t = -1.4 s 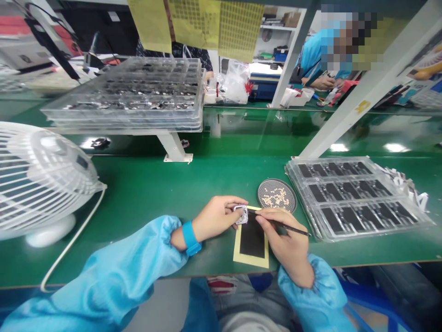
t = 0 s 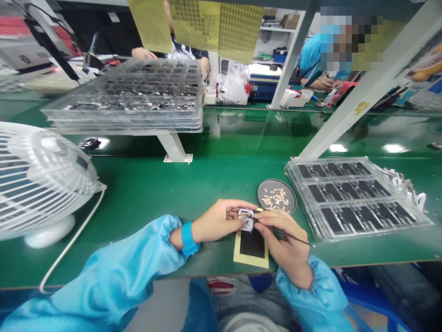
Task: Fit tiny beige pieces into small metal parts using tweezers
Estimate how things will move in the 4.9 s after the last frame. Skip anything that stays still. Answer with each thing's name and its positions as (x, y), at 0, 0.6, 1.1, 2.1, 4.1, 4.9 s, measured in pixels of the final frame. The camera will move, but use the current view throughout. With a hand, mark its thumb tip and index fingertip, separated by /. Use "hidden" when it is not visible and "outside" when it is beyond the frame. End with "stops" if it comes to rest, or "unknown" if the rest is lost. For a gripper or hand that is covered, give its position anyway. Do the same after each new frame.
black tweezers: (285, 233) (283, 230) (284, 229) (281, 219) hidden hidden
small white and purple casing: (246, 219) (248, 225) (248, 225) (243, 212) (237, 211) (232, 207)
left hand: (253, 225)/(257, 210) (254, 229)/(262, 212) (256, 229)/(262, 212) (248, 215)/(252, 201) (249, 211)/(243, 203) (241, 207)/(238, 200)
right hand: (259, 226)/(261, 224) (260, 226)/(262, 225) (260, 225)/(262, 224) (266, 218)/(268, 218) unknown

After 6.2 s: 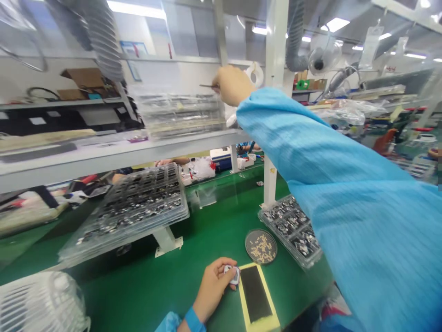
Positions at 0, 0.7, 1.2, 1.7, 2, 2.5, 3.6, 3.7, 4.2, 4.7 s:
black tweezers: (211, 87) (220, 91) (260, 164) (292, 224) (286, 222) (284, 264) (266, 268) stops
small white and purple casing: (232, 274) (231, 274) (228, 268) (249, 274) (245, 278) (252, 282) (253, 278) stops
small metal circuit module: hidden hidden hidden hidden (282, 225) (278, 264) (255, 278) stops
left hand: (238, 268)/(236, 268) (234, 270)/(234, 267) (238, 264)/(234, 257) (256, 259)/(253, 266) (247, 261)/(251, 267) (255, 271)/(254, 270) (257, 281)/(253, 264) (256, 282)/(253, 263) (255, 279)/(254, 262) (258, 280)/(256, 265)
right hand: (217, 91)/(222, 89) (224, 94)/(220, 94) (244, 130)/(242, 130) (287, 226)/(286, 223) (282, 229)/(282, 221) (271, 271)/(276, 270) (257, 275)/(267, 287) (257, 274)/(266, 286) (257, 272)/(263, 278) (255, 277)/(257, 272)

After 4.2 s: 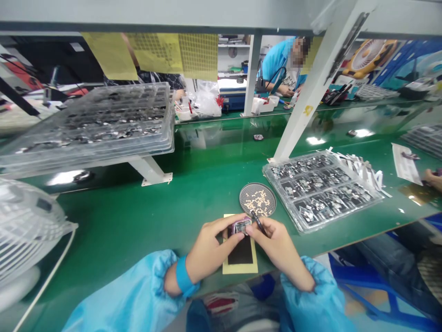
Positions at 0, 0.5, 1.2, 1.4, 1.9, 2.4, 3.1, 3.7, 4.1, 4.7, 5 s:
black tweezers: (260, 224) (257, 225) (261, 224) (260, 224) (259, 226) (263, 204) (287, 229) (295, 226) (294, 228) (267, 213) (267, 215)
small white and purple casing: (240, 227) (244, 229) (244, 229) (242, 228) (239, 228) (238, 224) (204, 161) (188, 158) stops
small white and purple casing: (258, 136) (258, 136) (258, 136) (258, 136) (258, 136) (258, 136) (258, 136) (261, 133) (270, 177) (232, 233) (232, 231)
small metal circuit module: (242, 228) (244, 229) (244, 230) (242, 229) (239, 229) (239, 225) (204, 161) (188, 158) stops
left hand: (242, 233)/(246, 216) (246, 237)/(247, 221) (247, 233)/(251, 225) (246, 234)/(248, 224) (240, 231)/(245, 220) (236, 225)/(240, 216) (213, 162)/(204, 151) (251, 140)/(242, 137) (245, 184)/(237, 166) (239, 225)/(242, 220) (237, 226)/(243, 221)
right hand: (246, 227)/(252, 232) (243, 232)/(246, 226) (243, 227)/(251, 234) (242, 227)/(250, 234) (248, 231)/(247, 229) (251, 209)/(251, 211) (279, 233)/(276, 236) (282, 228)/(276, 229) (280, 230)/(275, 228) (257, 217)/(256, 213) (255, 219)/(254, 215)

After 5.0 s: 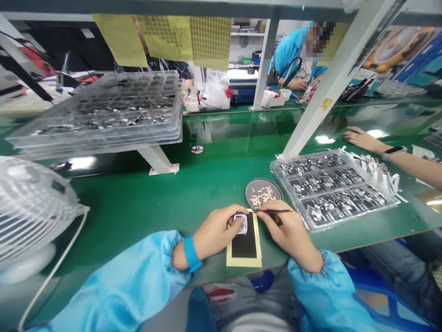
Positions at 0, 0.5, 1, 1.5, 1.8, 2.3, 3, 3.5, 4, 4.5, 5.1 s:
black tweezers: (274, 211) (275, 205) (276, 225) (272, 224) (273, 225) (276, 220) (348, 219) (335, 213) (272, 223) (266, 220) (263, 216)
small metal circuit module: hidden hidden hidden hidden hidden hidden (316, 211) (318, 213) (252, 223) (248, 220) (246, 220)
left hand: (242, 220)/(248, 215) (242, 220)/(248, 215) (242, 220)/(247, 213) (241, 220)/(247, 213) (242, 219)/(247, 213) (245, 218)/(251, 210) (245, 223)/(246, 204) (249, 219)/(244, 215) (249, 225)/(250, 211) (250, 235)/(251, 208) (248, 227)/(250, 209)
right hand: (261, 214)/(260, 210) (264, 207)/(263, 207) (258, 225)/(254, 223) (257, 225)/(253, 223) (257, 225)/(254, 222) (261, 224)/(259, 220) (335, 216)/(325, 225) (318, 213)/(326, 214) (261, 227)/(259, 219) (258, 223)/(265, 217) (254, 219)/(263, 216)

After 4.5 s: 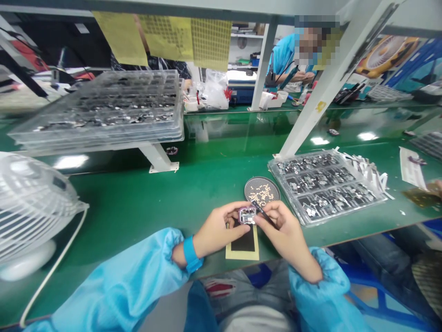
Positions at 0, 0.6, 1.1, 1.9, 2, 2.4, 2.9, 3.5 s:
black tweezers: (264, 215) (262, 212) (260, 208) (258, 207) (258, 207) (265, 205) (249, 209) (275, 214)
small white and purple casing: (247, 215) (244, 215) (245, 214) (244, 214) (245, 213) (244, 211) (237, 207) (212, 161)
small metal circuit module: (247, 216) (245, 215) (245, 214) (244, 215) (245, 214) (244, 213) (238, 208) (212, 161)
left hand: (250, 229)/(250, 205) (247, 222)/(249, 205) (251, 222)/(250, 204) (245, 218)/(248, 209) (244, 218)/(247, 210) (239, 215)/(246, 206) (235, 211)/(244, 203) (213, 164)/(209, 156)
right hand: (256, 218)/(264, 212) (253, 214)/(261, 212) (246, 215)/(249, 209) (244, 211)/(250, 216) (244, 211)/(249, 216) (251, 210)/(252, 202) (245, 213)/(243, 211) (268, 213)/(265, 216)

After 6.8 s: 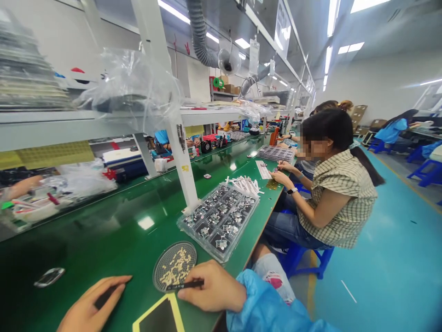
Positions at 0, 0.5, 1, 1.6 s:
black tweezers: (186, 285) (185, 291) (200, 281) (203, 287)
right hand: (180, 299)/(186, 294) (179, 305)/(180, 297) (193, 281)/(202, 294) (199, 288)/(190, 292)

